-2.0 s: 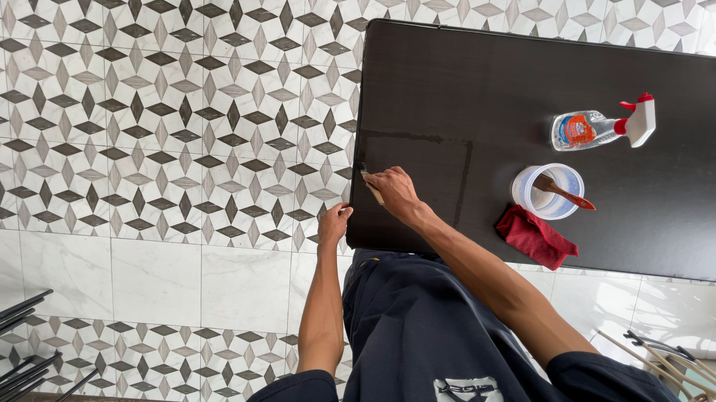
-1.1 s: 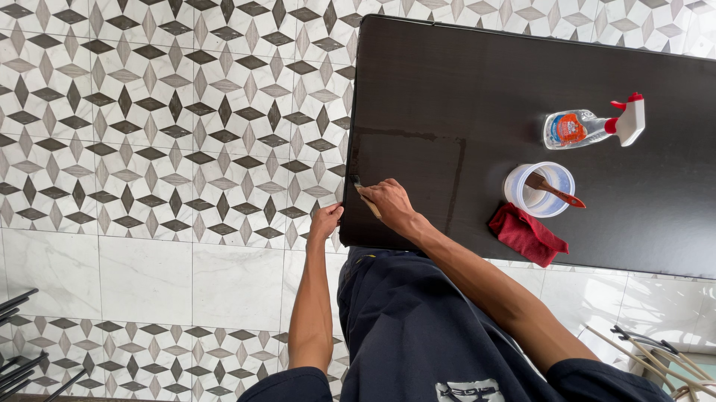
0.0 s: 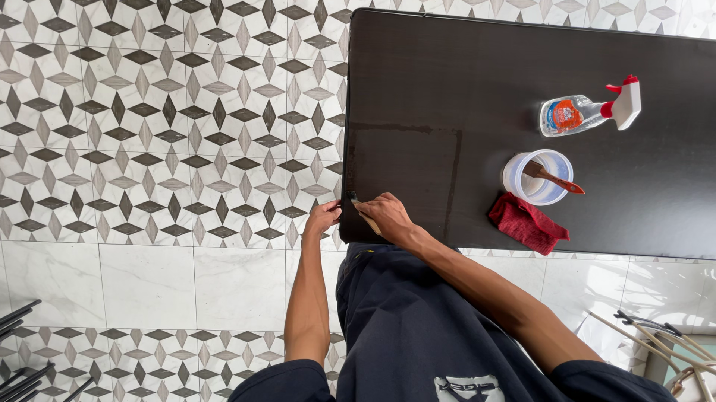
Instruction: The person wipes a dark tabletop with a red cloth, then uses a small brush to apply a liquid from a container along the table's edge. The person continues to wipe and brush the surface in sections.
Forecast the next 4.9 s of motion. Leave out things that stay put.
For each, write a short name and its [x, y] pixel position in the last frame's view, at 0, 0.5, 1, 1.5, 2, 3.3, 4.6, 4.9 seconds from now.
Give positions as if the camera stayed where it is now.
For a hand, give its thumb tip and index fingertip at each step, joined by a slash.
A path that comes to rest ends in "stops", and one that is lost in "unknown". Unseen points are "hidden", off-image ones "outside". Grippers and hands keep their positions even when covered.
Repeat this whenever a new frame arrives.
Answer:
thin long wooden-handled brush: [367, 218] [367, 225] [367, 231] [366, 237] [366, 242] [365, 258] [383, 244] [386, 243]
right hand: [374, 219]/[357, 204] [373, 224]/[359, 213] [372, 230]/[357, 219] [372, 236]/[357, 226] [371, 240]/[357, 231] [366, 251]/[355, 244] [368, 243]/[367, 235] [372, 242]/[370, 234]

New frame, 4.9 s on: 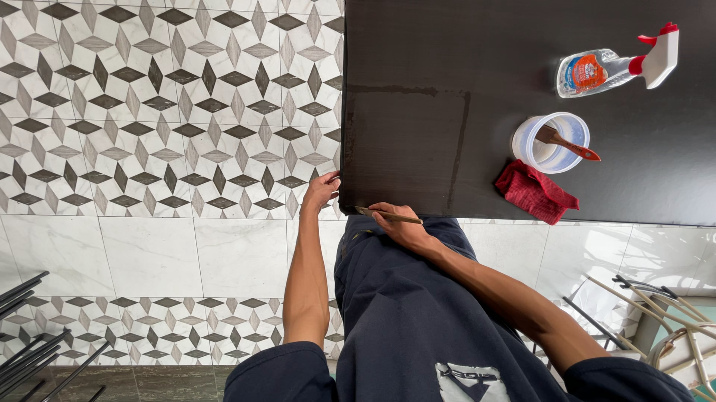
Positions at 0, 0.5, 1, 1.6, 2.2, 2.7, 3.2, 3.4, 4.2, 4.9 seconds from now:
thin long wooden-handled brush: [388, 216] [394, 215] [401, 217] [411, 216] [418, 215] [426, 215] [434, 217] [438, 217] [453, 218] [463, 220]
right hand: [374, 215]/[372, 207] [381, 214]/[379, 207] [388, 215]/[386, 208] [399, 215]/[396, 208] [408, 215]/[405, 209] [415, 215]/[412, 209] [424, 217]/[421, 211] [428, 216]/[425, 209] [443, 216]/[439, 211] [453, 217]/[450, 213]

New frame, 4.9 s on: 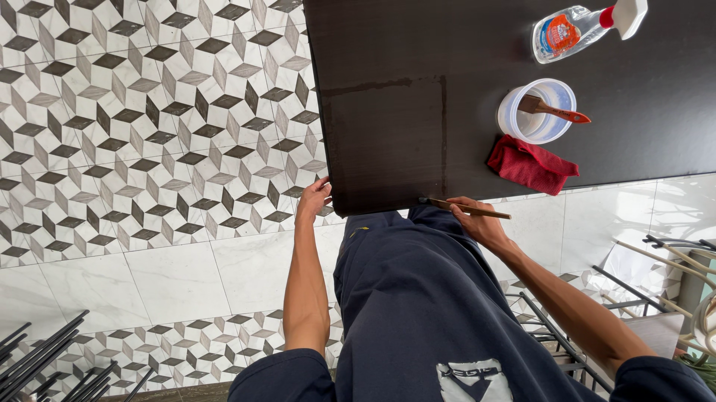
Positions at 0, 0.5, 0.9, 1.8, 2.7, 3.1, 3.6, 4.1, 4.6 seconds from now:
thin long wooden-handled brush: [464, 209] [474, 208] [482, 206] [451, 209] [485, 207] [580, 174] [621, 139] [578, 135] [575, 138]
right hand: [453, 207]/[451, 203] [461, 207]/[458, 202] [466, 205]/[464, 201] [433, 210]/[428, 204] [461, 203]/[458, 198] [532, 165]/[530, 160] [576, 127]/[576, 125] [566, 129]/[568, 128] [620, 131]/[643, 128]

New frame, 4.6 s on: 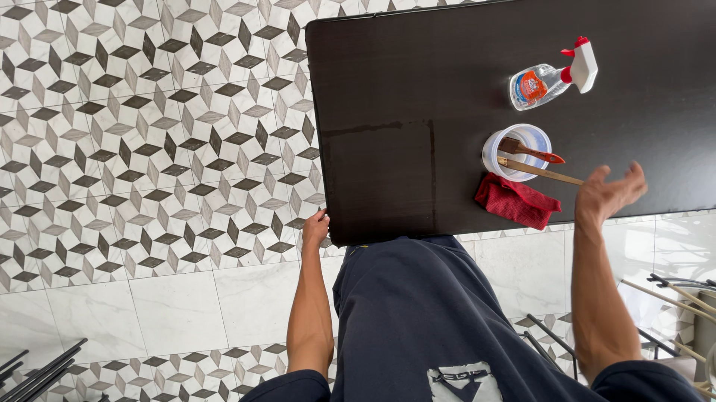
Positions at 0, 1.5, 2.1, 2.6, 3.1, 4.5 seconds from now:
wide red-handled paintbrush: [530, 152] [528, 140] [538, 148] [539, 152] [536, 126] [348, 141]
right hand: [601, 168]/[623, 166] [519, 134]/[521, 132] [537, 142]/[535, 143] [540, 146]/[534, 144] [540, 121]/[542, 116] [351, 141]/[350, 136]

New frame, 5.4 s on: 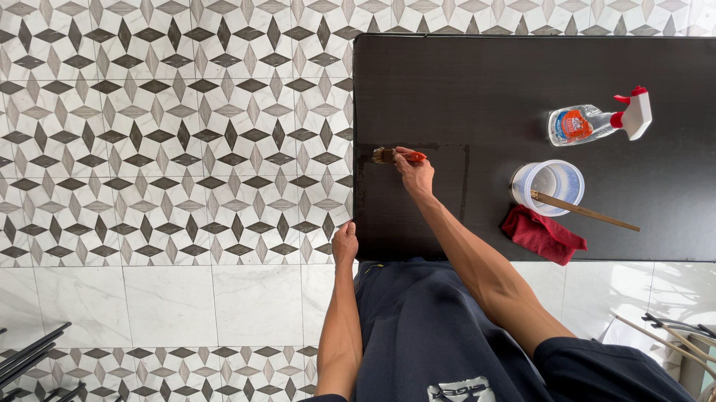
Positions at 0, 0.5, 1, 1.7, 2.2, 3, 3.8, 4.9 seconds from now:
wide red-handled paintbrush: [398, 156] [406, 155] [409, 154] [414, 154] [417, 153] [424, 155] [430, 155] [446, 155]
right hand: [397, 155]/[397, 150] [405, 153]/[404, 149] [408, 153]/[407, 149] [412, 153]/[411, 147] [415, 152]/[414, 147] [422, 152]/[421, 148] [429, 152]/[428, 148] [445, 152]/[444, 148]

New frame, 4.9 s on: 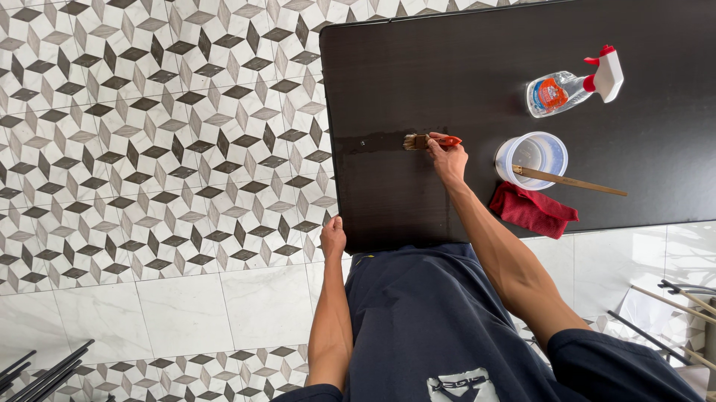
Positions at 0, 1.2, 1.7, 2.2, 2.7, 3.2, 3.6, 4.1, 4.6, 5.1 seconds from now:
wide red-handled paintbrush: [433, 142] [452, 139] [459, 138] [461, 137] [451, 146] [446, 161] [446, 169] [446, 175] [447, 181] [447, 189]
right hand: [431, 139]/[430, 135] [450, 137]/[450, 132] [456, 136]/[456, 131] [458, 136]/[458, 130] [448, 149]/[443, 136] [449, 170]/[439, 156] [451, 180]/[440, 165] [453, 187]/[439, 171] [457, 197]/[441, 179] [454, 200]/[440, 186]

